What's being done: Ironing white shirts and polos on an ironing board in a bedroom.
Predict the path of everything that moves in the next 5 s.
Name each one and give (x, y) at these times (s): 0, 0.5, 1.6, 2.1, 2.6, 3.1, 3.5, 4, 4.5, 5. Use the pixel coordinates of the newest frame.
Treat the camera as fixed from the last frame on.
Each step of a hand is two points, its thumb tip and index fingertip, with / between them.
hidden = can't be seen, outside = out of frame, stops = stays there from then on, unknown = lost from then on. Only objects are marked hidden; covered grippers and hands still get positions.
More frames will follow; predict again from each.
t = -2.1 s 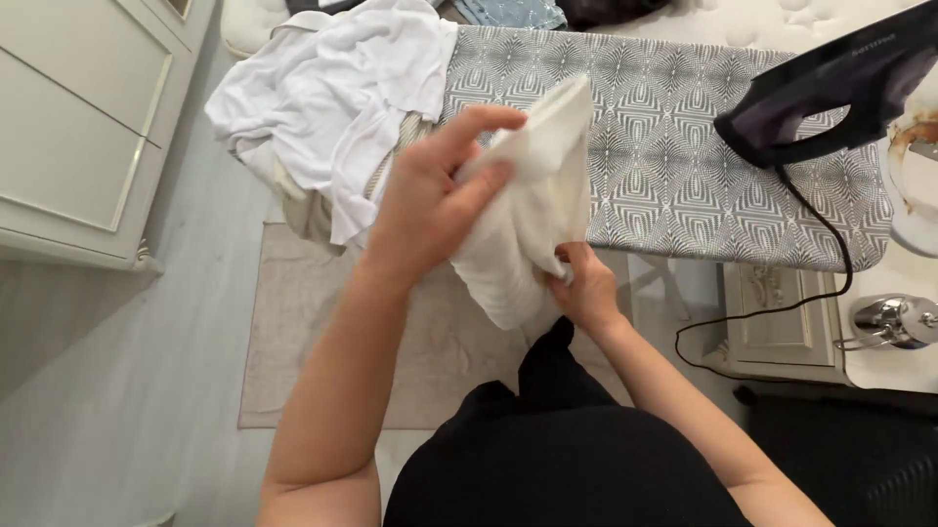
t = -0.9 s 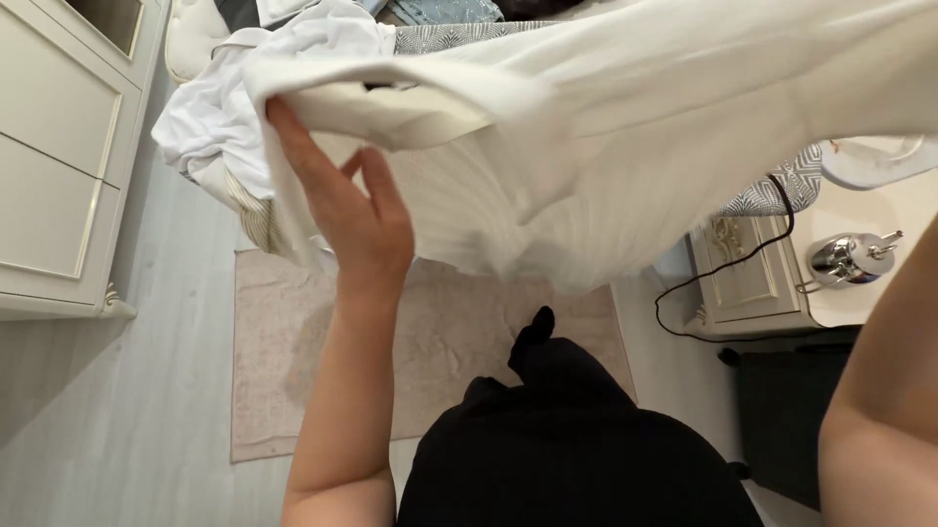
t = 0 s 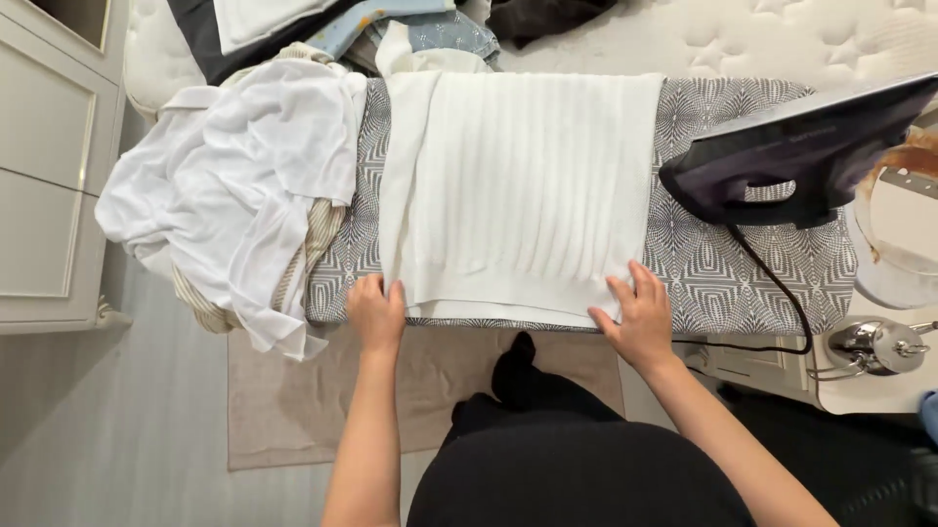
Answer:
white ribbed polo shirt: (520, 190) (519, 190) (510, 177) (510, 177) (510, 177) (510, 177) (517, 197) (466, 249) (481, 213) (451, 227)
purple and black steam iron: (791, 164) (791, 164) (563, 314) (562, 322) (477, 295) (627, 281) (827, 161) (802, 211) (767, 238) (767, 238)
left hand: (401, 281)/(379, 275) (383, 282)/(377, 277) (423, 324)/(420, 296) (425, 322)/(422, 295) (395, 310)/(383, 285) (404, 223)/(369, 204) (427, 274)/(428, 251) (366, 399)/(360, 375) (381, 150)/(358, 139) (359, 147)/(359, 141)
right hand: (591, 310)/(610, 279) (749, 248)/(789, 231) (556, 280)/(556, 296) (552, 286)/(556, 308) (452, 269)/(475, 289) (638, 231)/(636, 265) outside/(860, 168) (894, 271)/(853, 211) (571, 159)/(570, 154) (448, 131)/(443, 127)

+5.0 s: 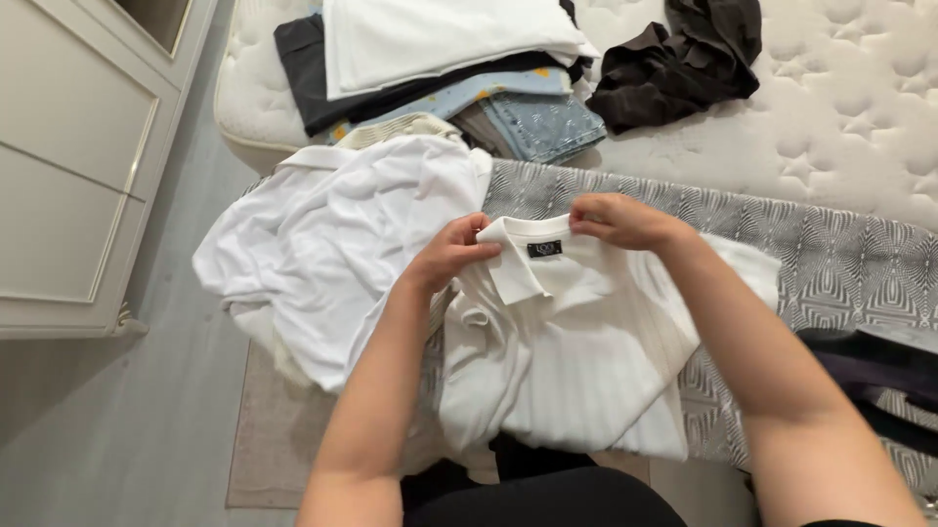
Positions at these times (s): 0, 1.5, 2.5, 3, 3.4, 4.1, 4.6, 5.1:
white ribbed polo shirt: (572, 337) outside outside outside outside outside outside outside
left hand: (499, 251)/(496, 242) outside outside outside outside outside outside outside
right hand: (576, 236)/(568, 229) outside outside outside outside outside outside outside

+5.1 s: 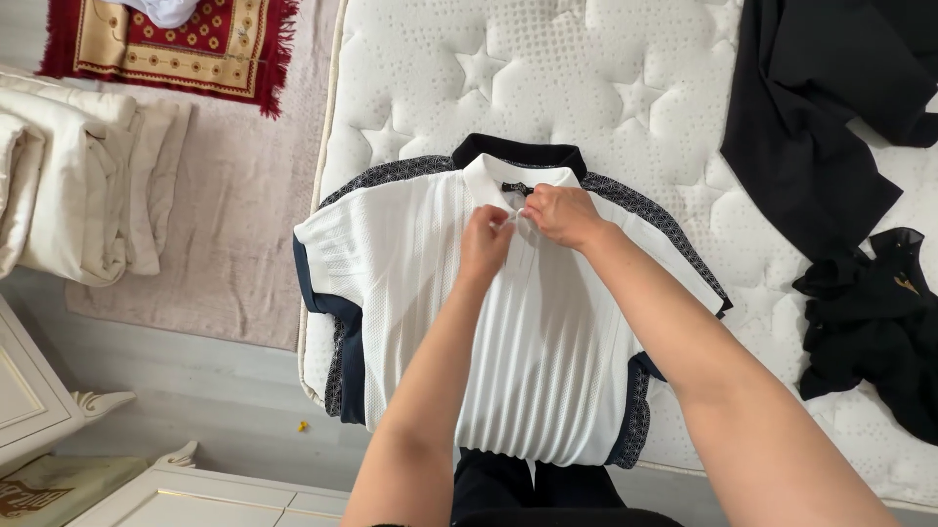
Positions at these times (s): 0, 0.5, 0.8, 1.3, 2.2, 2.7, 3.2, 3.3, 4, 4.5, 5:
left hand: (509, 222)/(504, 214) (521, 236)/(521, 235) (507, 282)/(512, 276) (502, 223)/(513, 208) (505, 209)/(505, 202) (521, 253)/(502, 221) (536, 270)/(510, 226) (538, 281)/(514, 235) (713, 444)/(709, 399) outside outside
right hand: (522, 211)/(533, 215) (525, 207)/(533, 212) (535, 253)/(532, 225) (549, 244)/(536, 219) (530, 211)/(534, 209) (526, 217)/(542, 189) (533, 218)/(567, 176) (545, 230)/(576, 186) outside outside outside

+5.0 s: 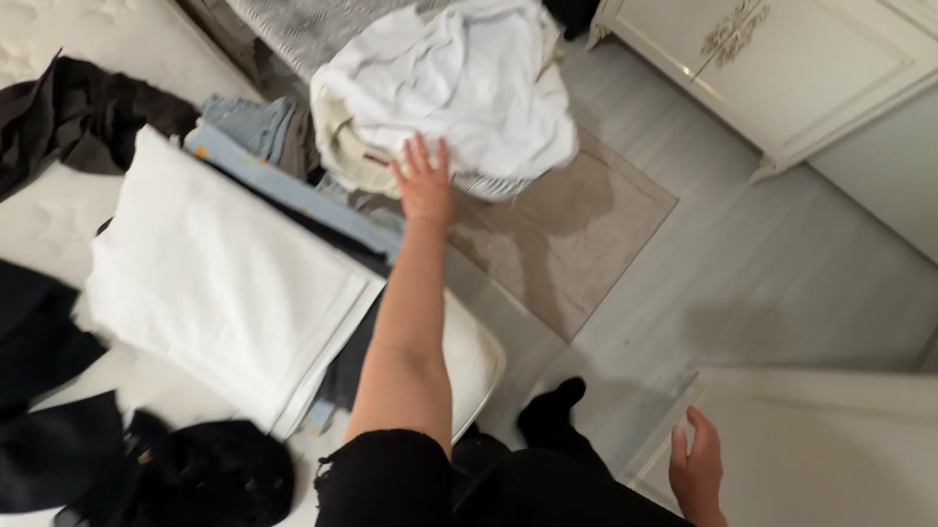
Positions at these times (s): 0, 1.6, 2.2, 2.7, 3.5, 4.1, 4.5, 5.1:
white polo with tan stripes: (462, 88) outside outside outside outside outside outside outside
left hand: (439, 178)/(439, 142) outside outside outside outside outside outside outside

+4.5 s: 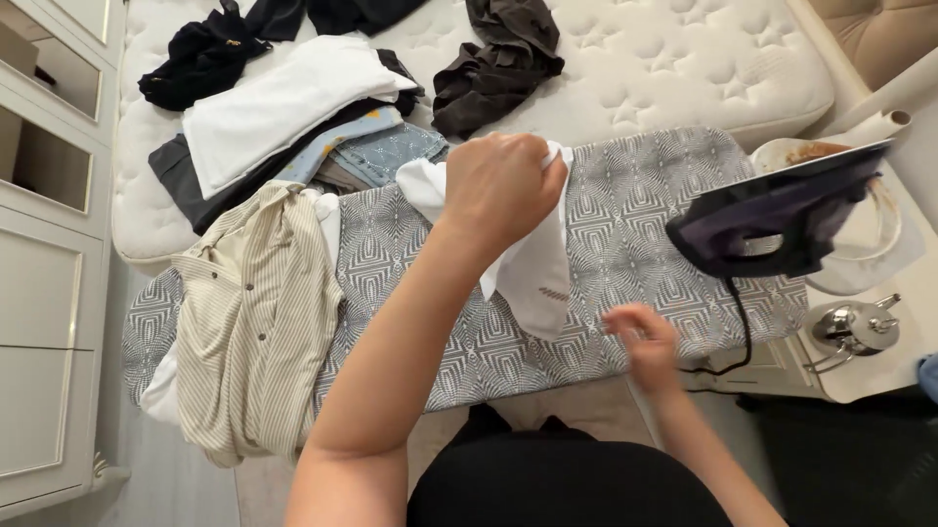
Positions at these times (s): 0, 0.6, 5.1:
white polo with tan stripes: (525, 256) (480, 150) outside
left hand: (561, 157)/(530, 179) (324, 164)/(296, 168) (42, 36)/(49, 30)
right hand: (612, 317)/(607, 317) (643, 91)/(638, 81) unknown

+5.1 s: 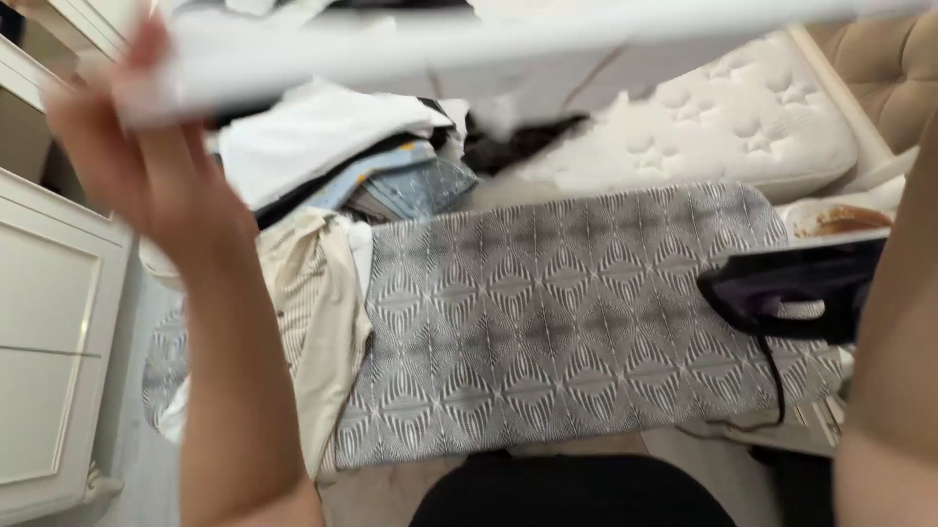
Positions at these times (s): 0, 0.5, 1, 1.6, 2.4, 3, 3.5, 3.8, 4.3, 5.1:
purple and black steam iron: (799, 290) (799, 290) (799, 290) (799, 290) (799, 290) (799, 290) (753, 282) (571, 279) (489, 279) (468, 295)
white polo with tan stripes: (498, 59) (536, 301) (536, 303) (535, 289) (535, 284) (551, 289) (527, 282) stops
left hand: (146, 96)/(149, 87) (408, 413)/(408, 398) (404, 224)/(404, 237) (401, 210)/(393, 206) (426, 317)/(421, 325) (427, 366)/(417, 376) (418, 324)/(408, 338) (424, 290)/(419, 300) (429, 285)/(425, 293) (415, 300)/(410, 299)

